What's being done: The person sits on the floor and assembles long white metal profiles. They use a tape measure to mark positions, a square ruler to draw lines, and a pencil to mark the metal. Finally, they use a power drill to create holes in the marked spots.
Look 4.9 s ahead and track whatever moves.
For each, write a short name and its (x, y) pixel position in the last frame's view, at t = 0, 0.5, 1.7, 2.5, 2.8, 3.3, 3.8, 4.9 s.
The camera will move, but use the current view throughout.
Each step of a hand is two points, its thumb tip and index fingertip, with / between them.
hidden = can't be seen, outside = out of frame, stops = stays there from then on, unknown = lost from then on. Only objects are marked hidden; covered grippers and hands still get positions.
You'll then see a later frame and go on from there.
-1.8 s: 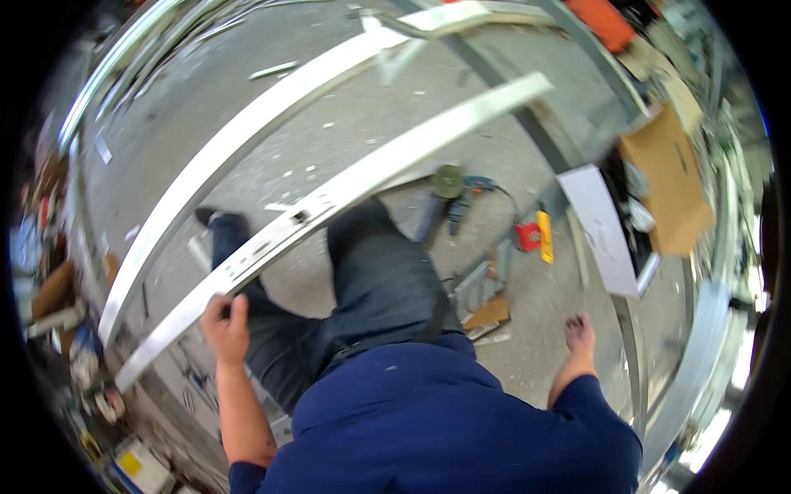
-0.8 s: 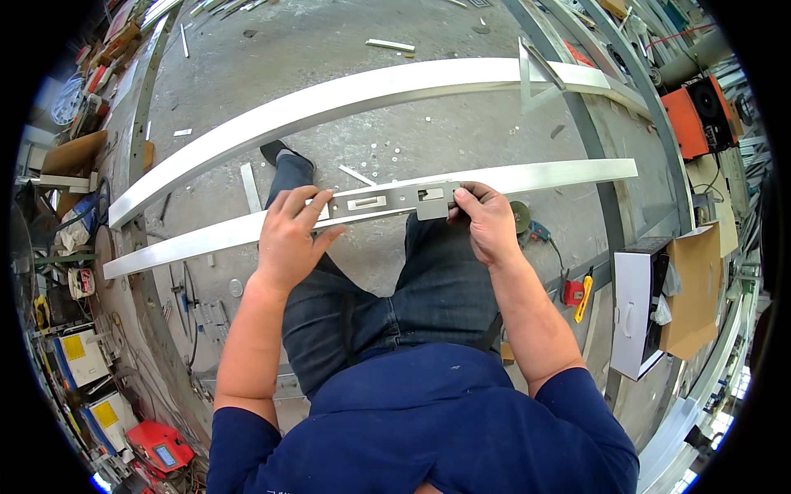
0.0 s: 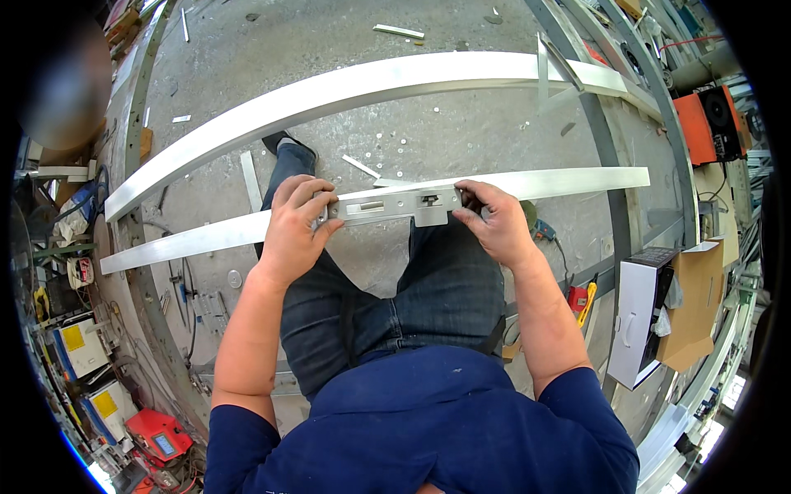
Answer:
red tape measure: (578, 299) (578, 299) (578, 299) (578, 299) (578, 299) (574, 295) (557, 283) (326, 329)
left hand: (333, 223)/(333, 200) (340, 224)/(338, 202) (335, 225)/(330, 202) (337, 226)/(330, 203) (336, 222)/(315, 187) (369, 296)/(348, 274) (431, 327)/(427, 289) (350, 314)/(346, 308)
right hand: (457, 214)/(458, 187) (459, 208)/(457, 183) (459, 219)/(466, 201) (454, 220)/(461, 197) (482, 216)/(487, 213) (567, 302)/(588, 290) (538, 292)/(558, 272) (626, 227)/(622, 222)

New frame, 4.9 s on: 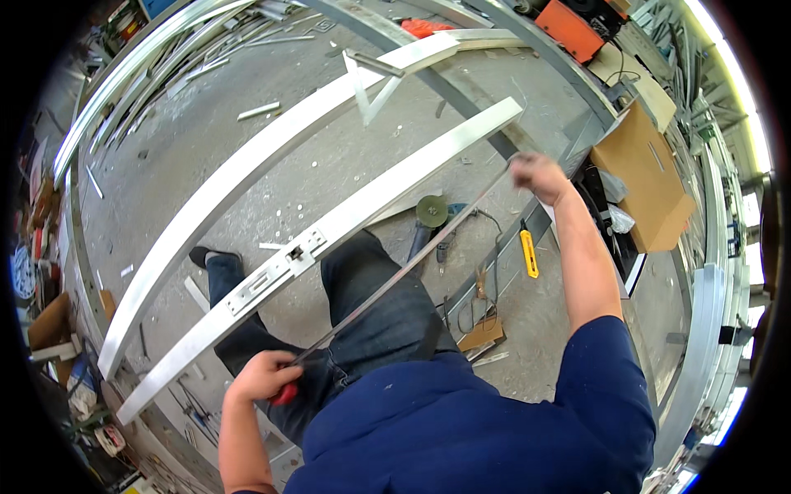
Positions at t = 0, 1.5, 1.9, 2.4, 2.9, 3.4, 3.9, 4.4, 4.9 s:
red tape measure: (283, 393) (246, 347) (184, 347) (192, 354) (196, 358) (197, 360) (199, 359) (198, 360) (213, 374)
left hand: (298, 373)/(296, 369) (249, 311)/(241, 321) (182, 311)/(179, 327) (184, 319)/(182, 334) (189, 324)/(187, 338) (192, 326)/(191, 340) (194, 324)/(194, 338) (194, 325)/(194, 338) (218, 337)/(221, 344)
right hand: (512, 165)/(508, 163) (452, 140)/(445, 153) (427, 148)/(429, 146) (407, 162)/(407, 154) (411, 155)/(411, 153) (413, 154)/(412, 153) (414, 153)/(415, 152) (413, 155)/(415, 153) (386, 144)/(392, 115)

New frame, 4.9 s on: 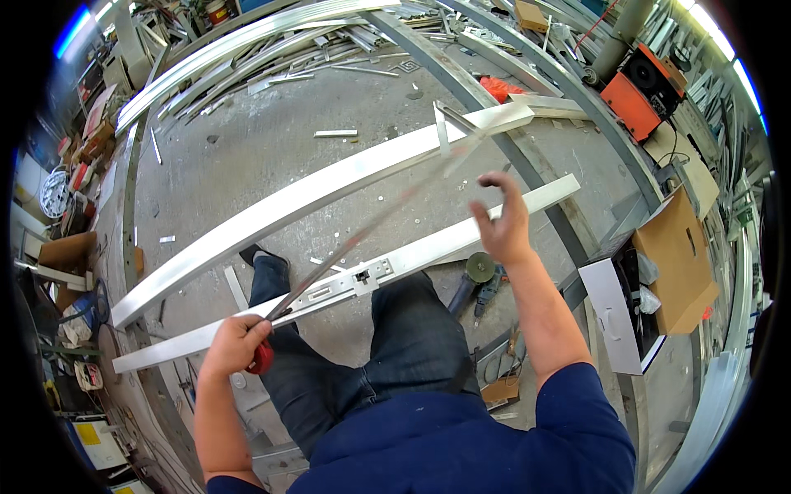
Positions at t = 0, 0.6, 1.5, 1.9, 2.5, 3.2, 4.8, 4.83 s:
white metal profile with lock: (371, 274) (371, 274) (371, 274) (371, 274) (371, 274) (371, 274) (327, 174) (327, 175)
plain white metal profile: (331, 184) (331, 184) (331, 184) (331, 184) (252, 228) (286, 252) (340, 237) (340, 237)
red tape measure: (260, 358) (251, 401) (239, 388) (241, 379) (257, 391) (237, 391) (198, 265) (199, 265)
triangular metal square ruler: (452, 127) (468, 137) (529, 338) stops
left hand: (267, 327)/(266, 334) (234, 368)/(246, 378) (219, 352)/(234, 362) (216, 345)/(233, 353) (230, 366)/(247, 370) (208, 369)/(220, 365) (186, 237)/(200, 248) (186, 238)/(200, 248)
right hand: (473, 199)/(484, 176) (482, 150)/(478, 153) (530, 366)/(527, 373) (545, 305)/(557, 293) (322, 208)/(290, 188) (351, 232)/(329, 204) (425, 146)/(413, 127) (425, 147)/(413, 129)

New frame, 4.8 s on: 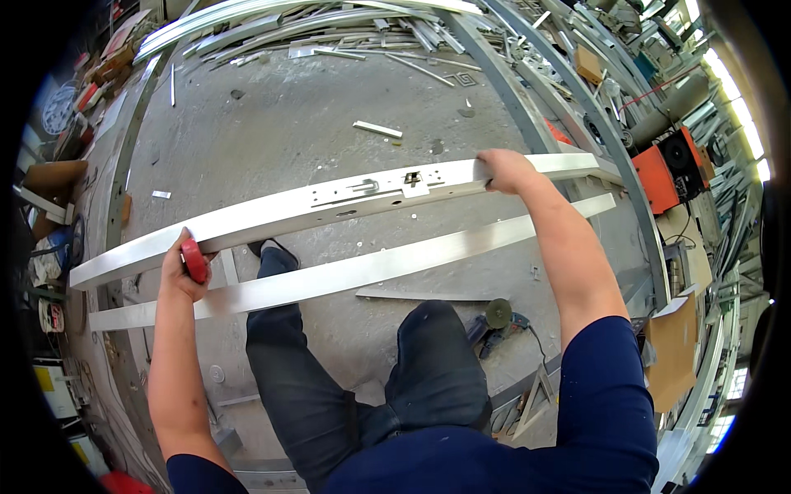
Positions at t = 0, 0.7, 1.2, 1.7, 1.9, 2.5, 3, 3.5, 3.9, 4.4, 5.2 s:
white metal profile with lock: (379, 191) (369, 205) stops
metal strike plate: (382, 185) (382, 185) (385, 196) (382, 197) (381, 196) (378, 196) stops
red tape measure: (194, 261) (198, 264) (280, 276) hidden hidden hidden (311, 350) (337, 393) (374, 415) (319, 439) (230, 338)
left hand: (183, 224)/(198, 239) (191, 235)/(203, 249) (296, 242)/(285, 215) (327, 222)/(320, 208) (325, 219)/(319, 206) (325, 216)/(316, 194) (323, 315)/(308, 293) (350, 358)/(344, 345) (395, 376)/(375, 357) (353, 424)/(339, 407) (253, 307)/(245, 311)
right hand: (491, 189)/(482, 164) (482, 196)/(472, 170) (430, 193)/(428, 171) (422, 192)/(420, 179) (420, 192)/(419, 181) (420, 193)/(420, 180) (420, 193)/(419, 180) (435, 184)/(437, 175) (387, 397)/(379, 384) (502, 299)/(496, 296) (519, 182)/(510, 187)

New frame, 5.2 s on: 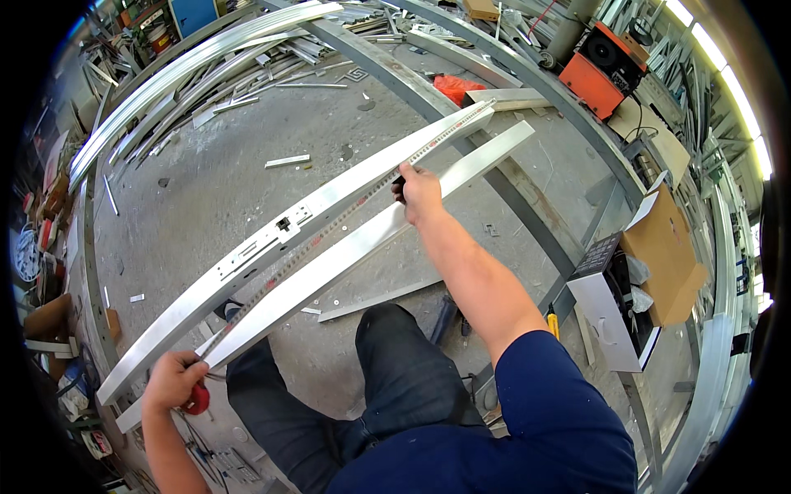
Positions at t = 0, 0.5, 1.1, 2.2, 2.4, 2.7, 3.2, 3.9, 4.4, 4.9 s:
red tape measure: (196, 398) (172, 355) (163, 334) (184, 332) stops
left hand: (203, 369)/(201, 373) (176, 319)/(171, 333) (168, 291)/(161, 312) (185, 289)/(180, 307) stops
right hand: (402, 161)/(396, 170) (389, 148)/(383, 156) (378, 150)/(378, 164) (364, 172)/(375, 190) (362, 174)/(372, 187) (348, 199)/(349, 184) (319, 230)/(311, 208) stops

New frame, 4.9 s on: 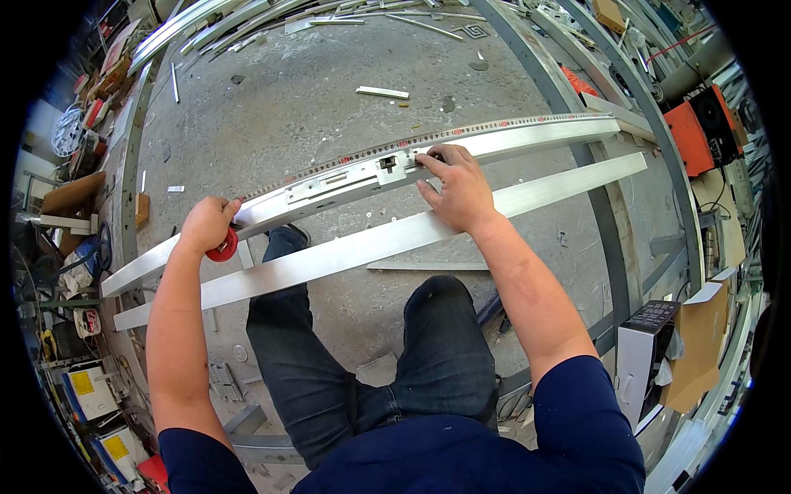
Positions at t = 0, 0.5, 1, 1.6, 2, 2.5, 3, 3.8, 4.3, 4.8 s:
plain white metal profile: (393, 237) (393, 237) (393, 237) (357, 240) (291, 267) (393, 281) (425, 274) stops
red tape measure: (222, 247) (223, 247) (177, 265) (269, 431) (305, 471) (300, 457) (287, 435) (275, 394) (271, 359) (277, 355)
left hand: (237, 201)/(227, 218) (237, 201)/(228, 219) (203, 213)/(186, 235) (281, 402)/(282, 411) (316, 451)/(316, 454) (310, 437)/(308, 443) (304, 412)/(298, 417) (292, 361)/(279, 366) (288, 318)/(274, 328) (290, 317)/(278, 326)
right hand: (424, 182)/(421, 158) (428, 179)/(428, 155) (478, 160)/(461, 160) (402, 259)/(406, 204) (391, 269)/(380, 238) (381, 317)/(377, 287) (581, 272)/(567, 265) (568, 254)/(557, 255) unknown

